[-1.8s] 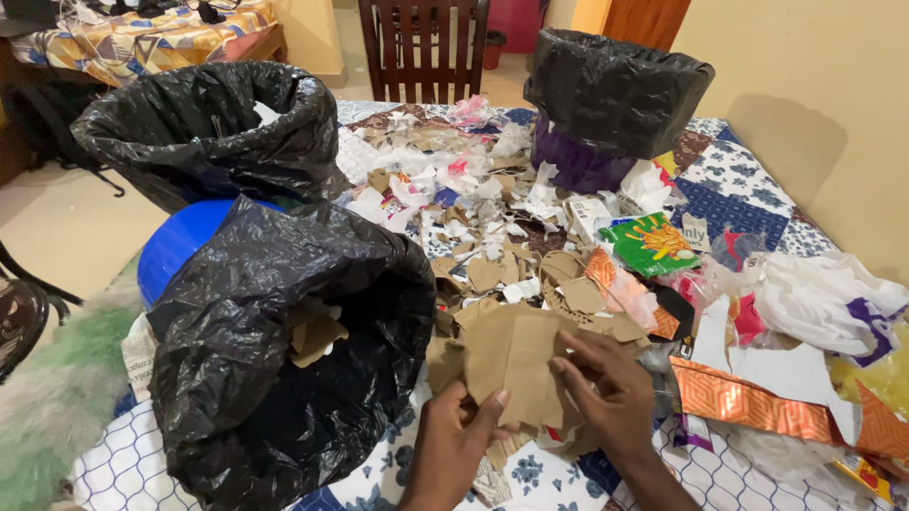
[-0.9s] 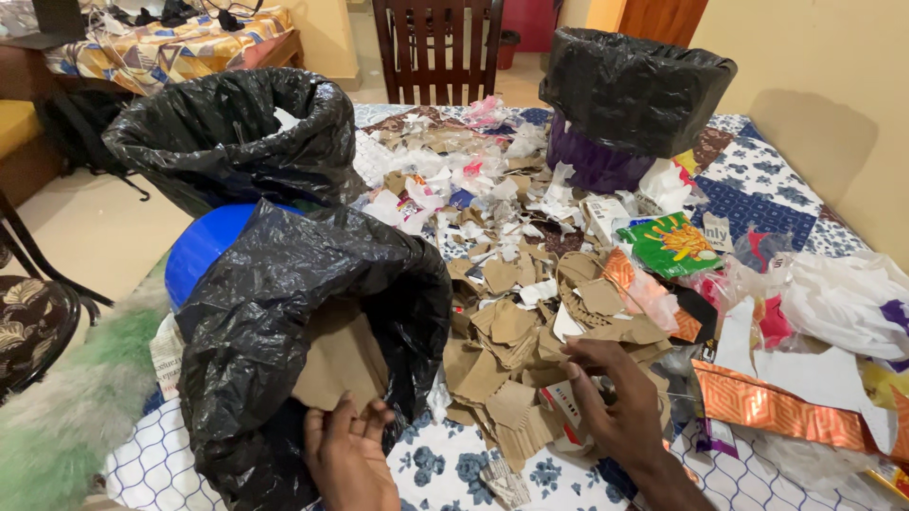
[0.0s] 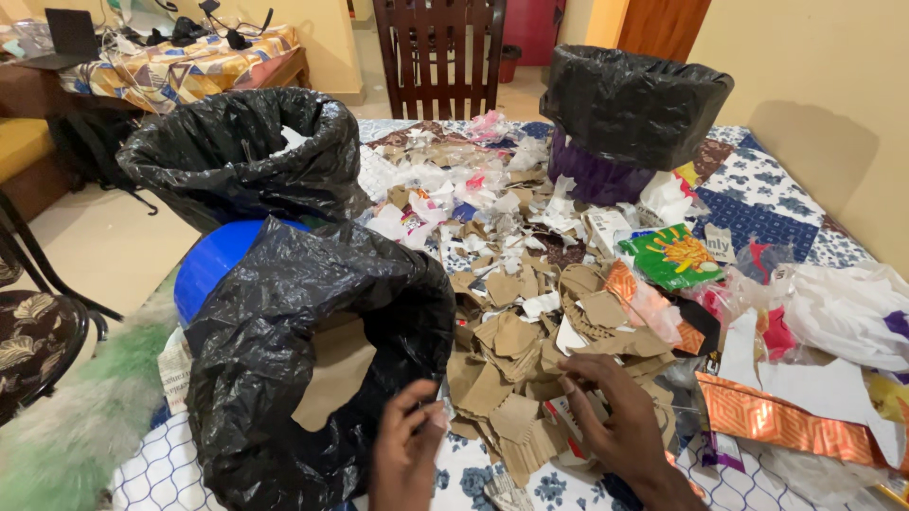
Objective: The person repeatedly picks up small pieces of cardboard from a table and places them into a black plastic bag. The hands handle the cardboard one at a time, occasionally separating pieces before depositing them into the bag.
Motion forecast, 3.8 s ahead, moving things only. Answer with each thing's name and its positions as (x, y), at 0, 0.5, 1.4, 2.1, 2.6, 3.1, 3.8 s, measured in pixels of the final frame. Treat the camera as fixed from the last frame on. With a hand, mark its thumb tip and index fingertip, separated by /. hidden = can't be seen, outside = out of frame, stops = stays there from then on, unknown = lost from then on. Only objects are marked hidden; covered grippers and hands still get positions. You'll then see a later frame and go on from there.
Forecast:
squarish brown cardboard scrap: (487, 390) (490, 390) (543, 376) (566, 372) (564, 375) (397, 379) (335, 330)
left hand: (441, 411)/(428, 385) (467, 421)/(473, 368) (502, 385)/(522, 372) (540, 418)/(528, 387) (535, 396)/(531, 358) (387, 404)/(403, 401) (326, 361)/(330, 347)
right hand: (567, 389)/(565, 362) (568, 388)/(568, 363) (560, 403)/(570, 352) (594, 378)/(596, 348) (598, 381)/(612, 369) (581, 393)/(591, 364) (573, 387)/(573, 369)

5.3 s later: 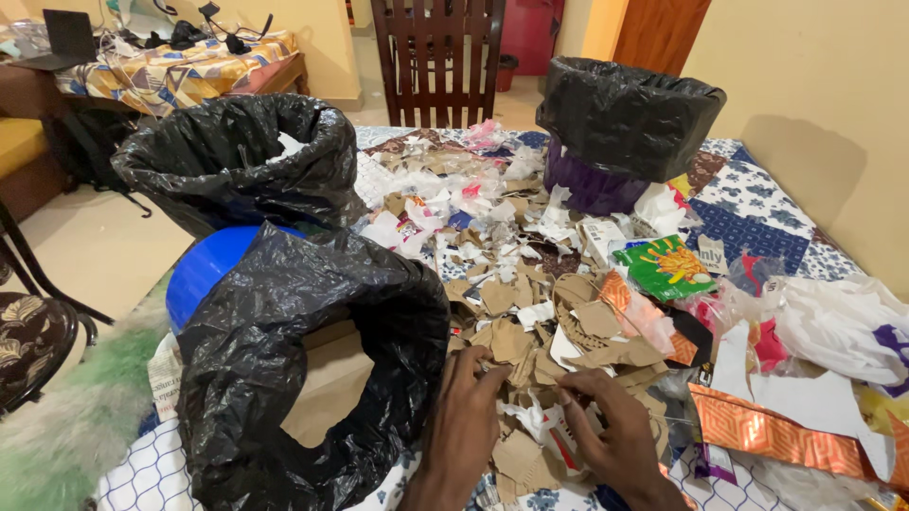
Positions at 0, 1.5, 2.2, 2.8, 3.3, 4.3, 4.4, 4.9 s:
small brown cardboard scrap: (490, 369) (385, 393) (351, 360) hidden hidden hidden hidden hidden
long brown cardboard strip: (473, 405) (473, 405) (473, 405) (473, 405) (488, 356) (524, 394) (523, 403) (422, 408)
left hand: (485, 396)/(505, 367) (363, 385)/(380, 389) (351, 357)/(348, 343) (490, 409)/(442, 402) (494, 399)/(477, 372) (481, 417)/(479, 407) (477, 420)/(475, 410) (386, 429)/(378, 413)
right hand: (566, 401)/(566, 384) (559, 409)/(549, 392) (572, 383)/(576, 359) (564, 397)/(567, 368) (564, 394)/(567, 370) (568, 404)/(575, 380) (574, 404)/(573, 379) (566, 409)/(564, 387)

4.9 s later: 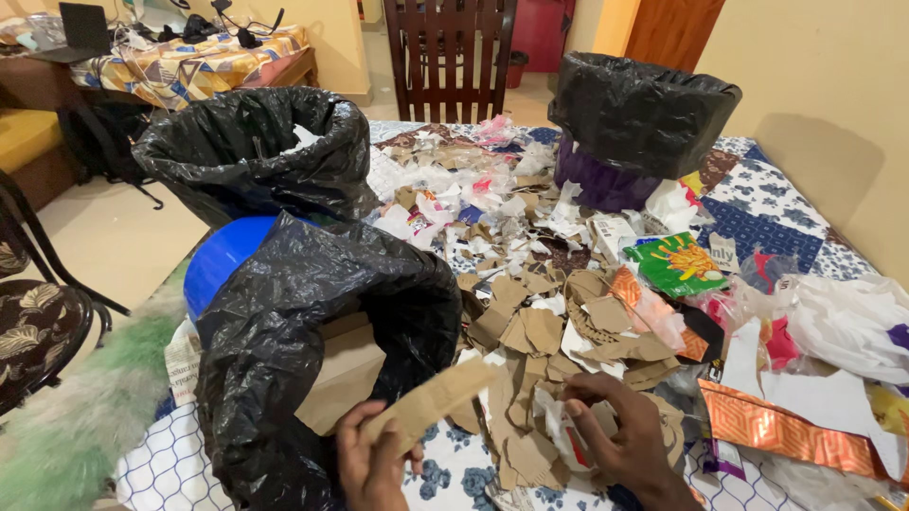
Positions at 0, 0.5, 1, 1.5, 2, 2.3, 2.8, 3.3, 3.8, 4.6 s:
long brown cardboard strip: (430, 402) (334, 345) hidden hidden hidden hidden hidden hidden hidden hidden
white carton piece with red stripe: (574, 437) (574, 437) (574, 437) (574, 437) (574, 437) (574, 437) (574, 437) (574, 437) (576, 418) (606, 343)
left hand: (394, 422)/(387, 406) (328, 351)/(307, 338) (338, 350)/(319, 339) (385, 367)/(335, 345) (539, 474)/(518, 426) (556, 473)/(533, 430) (538, 418)/(534, 409) (584, 468)/(558, 405) (561, 423)/(556, 400) (518, 402)/(522, 352)
right hand: (574, 406)/(573, 383) (565, 407)/(566, 386) (584, 386)/(590, 362) (586, 383)/(589, 361) (549, 419)/(549, 386) (580, 385)/(577, 368) (599, 369)/(599, 352) (611, 369)/(615, 349) (601, 378)/(621, 341) (616, 377)/(647, 343)

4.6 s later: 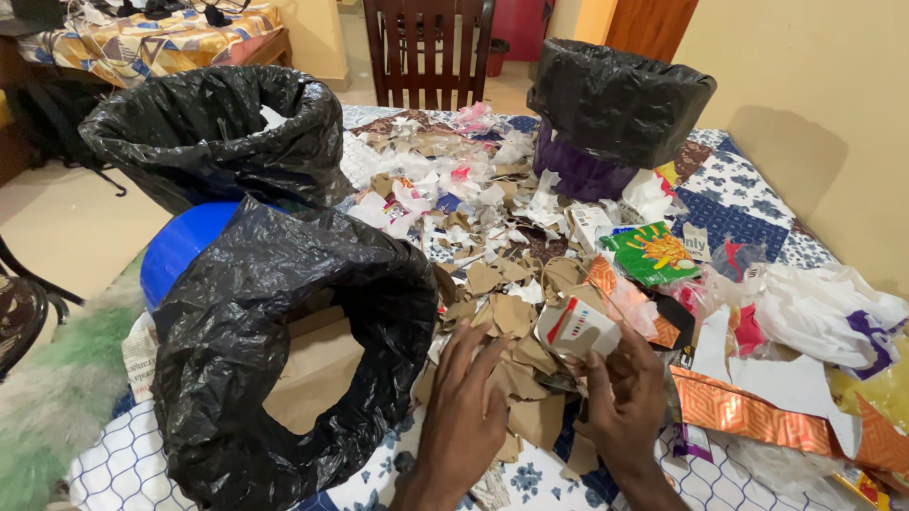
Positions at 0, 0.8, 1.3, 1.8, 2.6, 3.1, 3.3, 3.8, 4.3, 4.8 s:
white carton piece with red stripe: (581, 329) (431, 379) (314, 308) stops
torn brown cardboard piece: hidden hidden hidden hidden (527, 354) (526, 351) (534, 349) (532, 371) (478, 370) (446, 372)
left hand: (495, 389)/(500, 339) (419, 384)/(424, 376) (307, 333)/(309, 318) (333, 342)/(323, 323) (510, 372)/(490, 358) (514, 363)/(509, 353) (512, 369)/(521, 354) (488, 391)/(511, 377) (489, 411)/(470, 363) (428, 396)/(432, 380)
right hand: (592, 363)/(621, 330) (548, 393)/(553, 366) (555, 381)/(553, 364) (555, 375)/(559, 356) (558, 372)/(560, 350) (559, 373)/(562, 351) (559, 370)/(566, 343) (541, 388)/(556, 349) (555, 393)/(546, 373) (546, 394)/(550, 362)

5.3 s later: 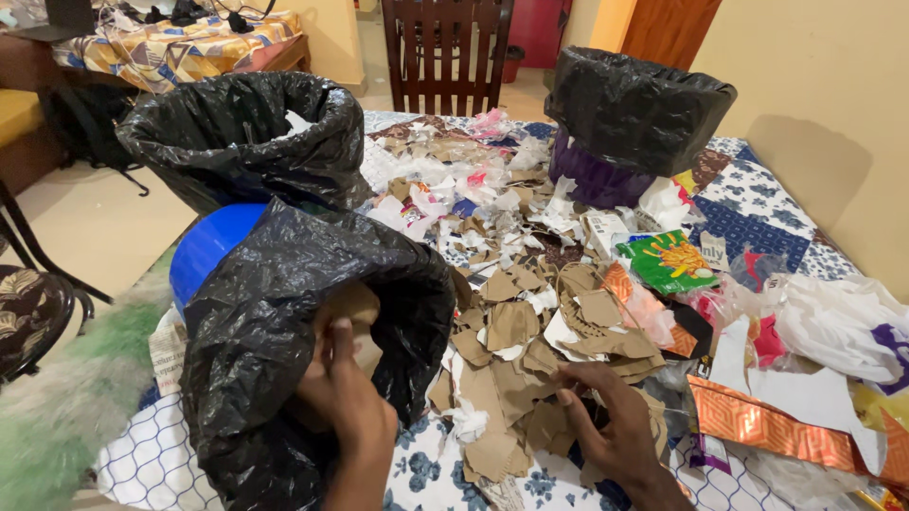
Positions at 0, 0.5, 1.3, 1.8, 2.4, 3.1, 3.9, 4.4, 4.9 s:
cardboard piece with white patch: (494, 395) (494, 395) (494, 395) (503, 389) (514, 374) (579, 314) (523, 374) (378, 378) (332, 328)
left hand: (344, 322)/(329, 308) (342, 296)/(337, 282) (497, 414)/(470, 369) (489, 411)/(464, 353) (474, 383)/(461, 360) (526, 473)/(516, 377) (487, 413)/(490, 403) (388, 431)/(372, 400) (320, 328)/(318, 313)
right hand: (562, 397)/(566, 367) (564, 392)/(565, 367) (545, 403)/(545, 376) (523, 426)/(523, 369) (564, 393)/(554, 365) (618, 353)/(630, 339) (576, 388)/(578, 366) (565, 397)/(555, 381) (566, 395)/(558, 378)

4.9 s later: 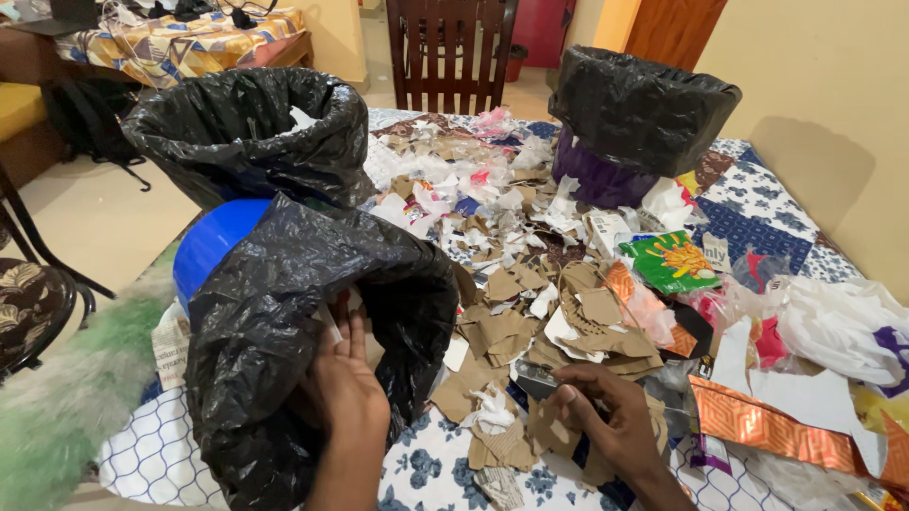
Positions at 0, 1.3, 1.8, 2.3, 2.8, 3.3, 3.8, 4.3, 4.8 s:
cardboard piece with white patch: (335, 324) (329, 352) stops
jagged brown cardboard scrap: hidden (554, 356) (554, 353) (554, 350) (534, 369) (461, 393) (357, 313) stops
left hand: (322, 325)/(320, 309) (324, 360)/(345, 338) (328, 350)/(344, 346) (389, 370)/(418, 365) (513, 384)/(487, 348) (442, 392)/(445, 388) (355, 334)/(367, 326) (362, 346)/(371, 331) (443, 377)/(459, 372)
right hand: (567, 393)/(558, 377) (583, 367)/(587, 349) (549, 388)/(549, 372) (565, 390)/(558, 359) (576, 387)/(578, 361) (574, 391)/(565, 374) (568, 393)/(560, 381) (589, 372)/(594, 356) (579, 371)/(583, 348)

